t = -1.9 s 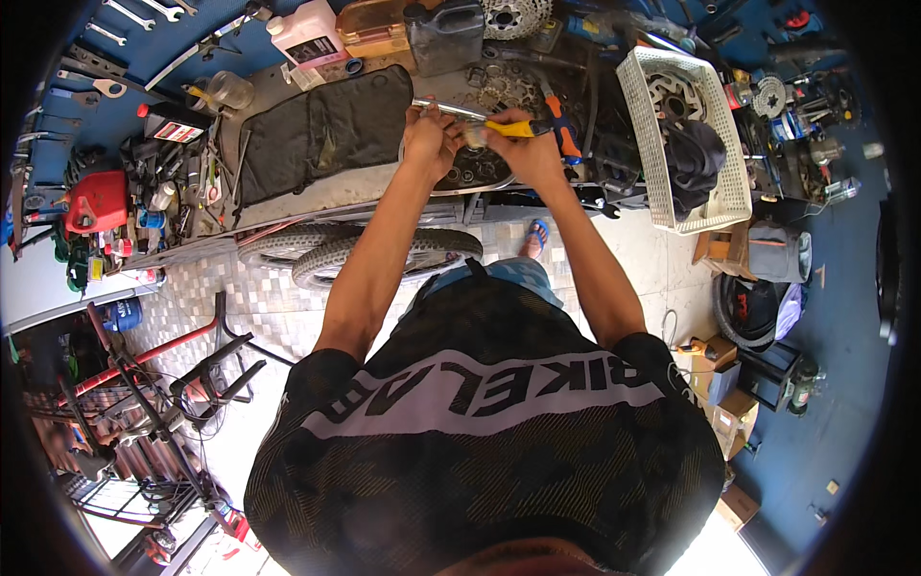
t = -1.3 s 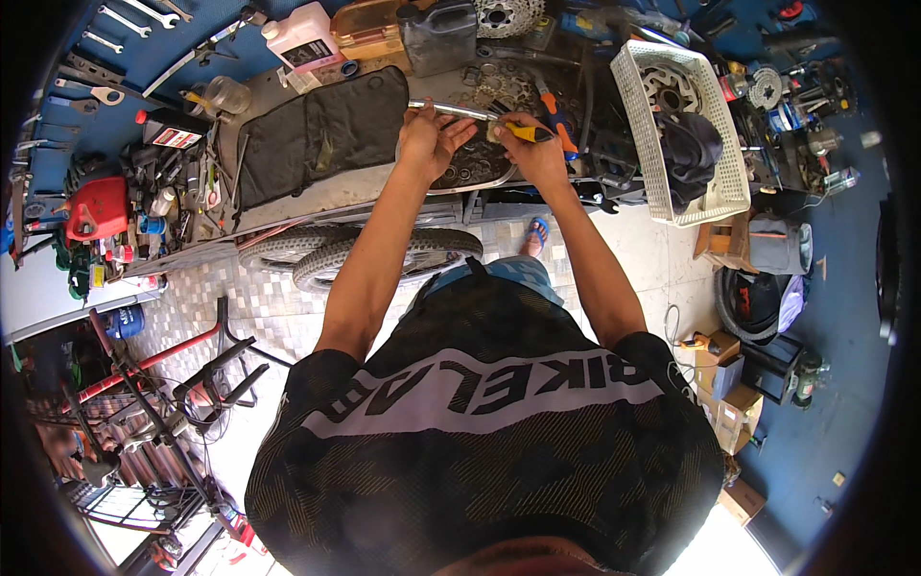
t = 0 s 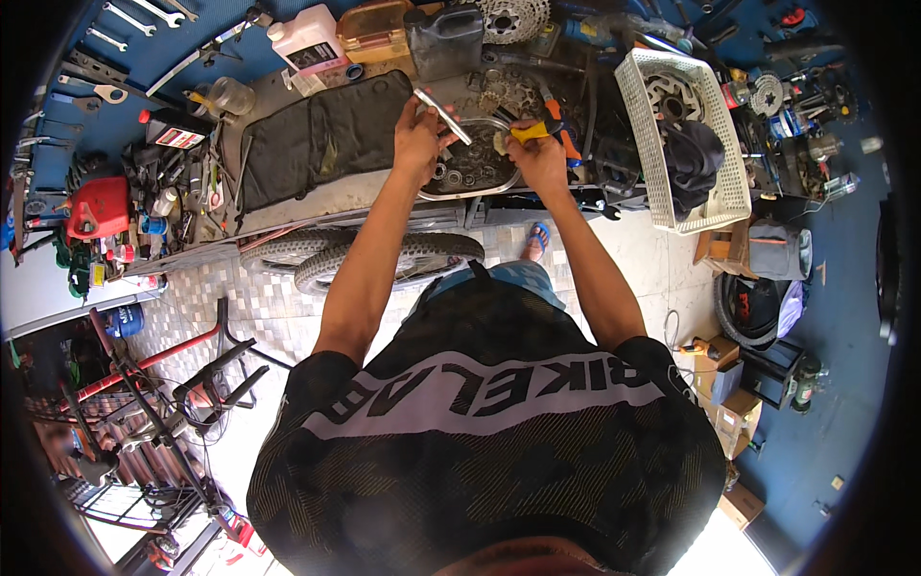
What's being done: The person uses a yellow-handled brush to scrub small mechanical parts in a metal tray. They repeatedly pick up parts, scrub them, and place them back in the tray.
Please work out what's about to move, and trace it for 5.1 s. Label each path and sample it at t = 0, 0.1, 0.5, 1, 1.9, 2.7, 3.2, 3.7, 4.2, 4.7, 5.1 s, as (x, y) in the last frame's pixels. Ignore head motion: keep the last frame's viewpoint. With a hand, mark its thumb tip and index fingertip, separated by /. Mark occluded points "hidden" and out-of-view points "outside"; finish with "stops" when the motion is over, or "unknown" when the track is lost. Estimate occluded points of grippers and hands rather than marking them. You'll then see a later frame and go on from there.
yellow-handled brush: (527, 134) (525, 133) (523, 120) (507, 136) (540, 164) (529, 157) (516, 156) (521, 153) (518, 131) (513, 144) (517, 123)
long silver hub axle: (443, 117) (441, 118) (461, 131) (452, 113) (423, 102) (306, 146) (259, 171) stops
short silver spacer tube: hidden hidden hidden hidden (439, 147) (439, 147) (447, 141) (454, 134) (456, 128) (456, 132) (458, 115)
left hand: (436, 105)/(431, 92) (436, 104)/(429, 93) (460, 121)/(457, 109) (449, 108)/(444, 92) (432, 116)/(426, 98) (279, 145)/(264, 139) (442, 158)/(451, 153) (462, 141)/(460, 131) (461, 135)/(458, 121) (462, 131)/(461, 126) (461, 121)/(461, 107)
right hand: (507, 138)/(512, 128) (505, 142)/(512, 131) (500, 122)/(504, 111) (486, 129)/(494, 121) (526, 160)/(531, 149) (514, 156)/(517, 142) (505, 159)/(509, 143) (505, 149)/(514, 146) (497, 120)/(495, 129) (491, 145)/(494, 133) (511, 107)/(503, 118)

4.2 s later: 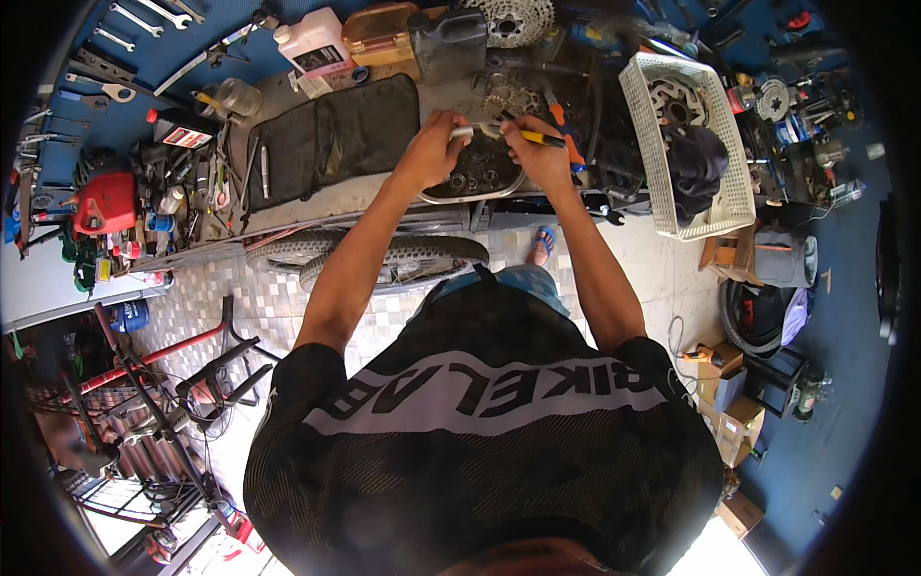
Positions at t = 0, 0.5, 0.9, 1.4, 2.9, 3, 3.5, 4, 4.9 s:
left hand: (466, 139)/(463, 124) (466, 135)/(466, 130) (466, 125)/(466, 112) (457, 127)/(464, 130) (444, 119)/(449, 129) (444, 117)/(448, 127) (454, 109)/(454, 104) (460, 125)/(458, 118) (461, 119)/(460, 108)
right hand: (501, 124)/(500, 134) (495, 150)/(498, 138) (516, 111)/(507, 122) (496, 149)/(497, 136) (499, 141)/(501, 138) (500, 146)/(502, 137) (511, 118)/(504, 130) (506, 127)/(515, 136) (508, 138)/(512, 138)

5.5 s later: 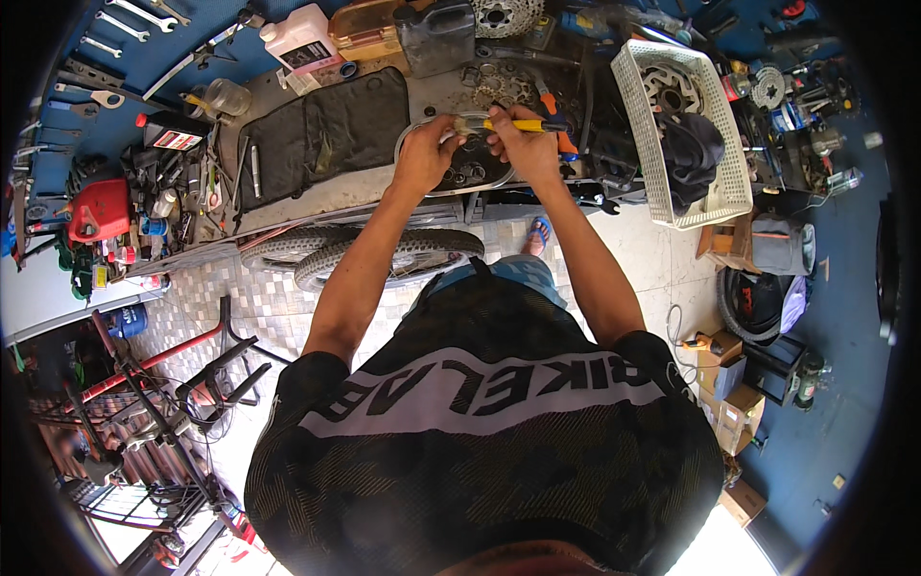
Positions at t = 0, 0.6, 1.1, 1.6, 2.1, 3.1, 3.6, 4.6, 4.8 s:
yellow-handled brush: (511, 125) (514, 145) (494, 133) (509, 153) (504, 132) (501, 161) (515, 135) (521, 138) (530, 151)
short silver spacer tube: (458, 127) (445, 129) (454, 124) (446, 120) (458, 142) (448, 134) (454, 128) (460, 106) (476, 86)
left hand: (462, 142)/(456, 126) (446, 123)/(448, 112) (447, 122)/(450, 106) (441, 118)/(442, 102) (463, 141)/(454, 124) (448, 124)/(451, 110) (446, 123)/(448, 108) (461, 107)/(458, 88) (481, 107)/(474, 81)
right hand: (488, 113)/(491, 132) (491, 139)/(504, 142) (474, 125)/(484, 127) (488, 157)/(498, 146) (482, 129)/(485, 132) (492, 154)/(500, 155) (498, 117)/(495, 127) (506, 128)/(507, 141) (513, 138)/(513, 150)

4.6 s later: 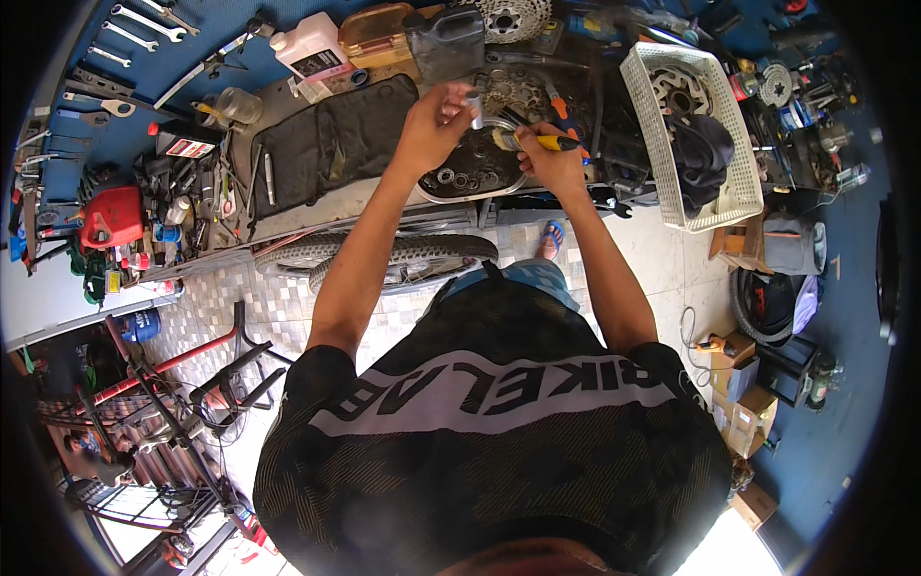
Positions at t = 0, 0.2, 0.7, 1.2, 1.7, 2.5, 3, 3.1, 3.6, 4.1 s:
yellow-handled brush: (535, 141) (544, 154) (550, 154) (534, 150) (538, 162) (524, 153) (510, 141) (504, 146) (505, 144) (520, 157)
short silver spacer tube: (475, 111) (490, 91) (319, 134) (280, 175) stops
left hand: (475, 111)/(472, 92) (495, 111)/(488, 85) (332, 135)/(318, 128) (334, 141)/(321, 129) (437, 171)/(439, 142) (467, 144)/(466, 130) (462, 145)/(464, 132) (460, 145)/(461, 131) (466, 140)/(467, 127) (457, 140)/(455, 130)
right hand: (520, 131)/(521, 145) (527, 142)/(527, 154) (532, 145)/(535, 153) (519, 144)/(525, 148) (524, 159)/(532, 152) (509, 150)/(517, 148) (492, 136)/(498, 137) (486, 137)/(493, 136) (490, 137)/(497, 135) (502, 154)/(520, 153)

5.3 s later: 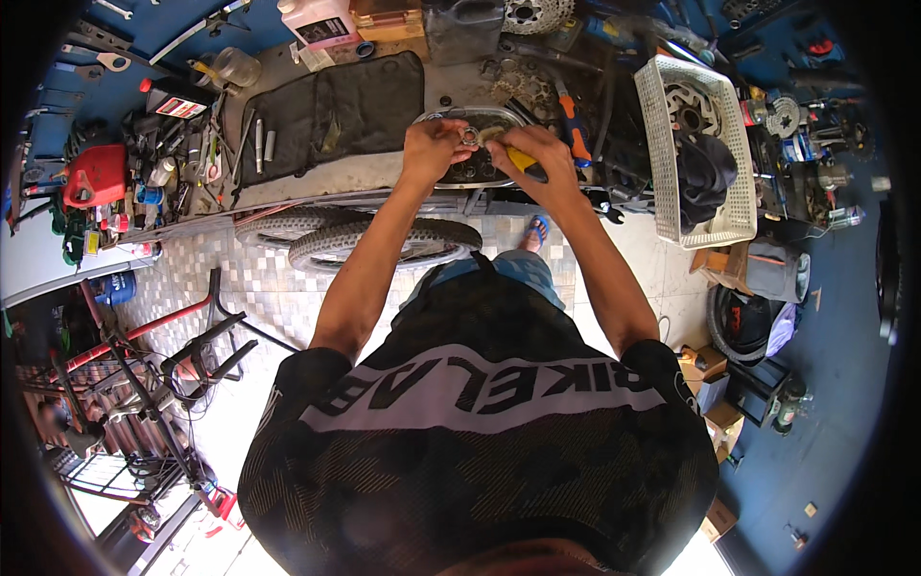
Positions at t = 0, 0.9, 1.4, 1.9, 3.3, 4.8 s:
right hand: (492, 155)/(496, 143) (491, 136)/(498, 133) (486, 154)/(491, 142) (500, 148)/(507, 141) (491, 133)/(504, 135) (500, 134)/(503, 130)

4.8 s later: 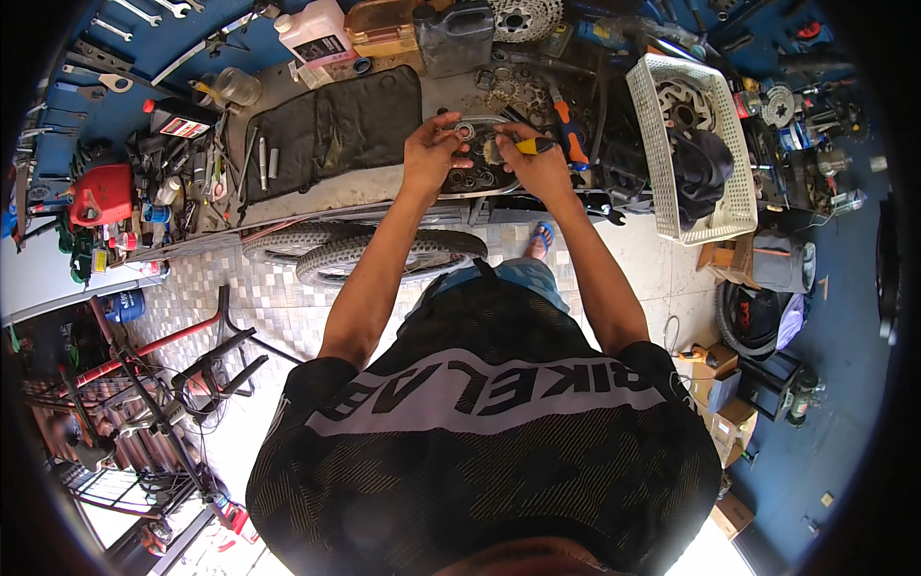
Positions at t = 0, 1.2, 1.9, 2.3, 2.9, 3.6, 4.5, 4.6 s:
left hand: (459, 135)/(460, 120) (453, 133)/(455, 121) (456, 138)/(460, 135) (467, 144)/(465, 126) (459, 146)/(458, 136) stops

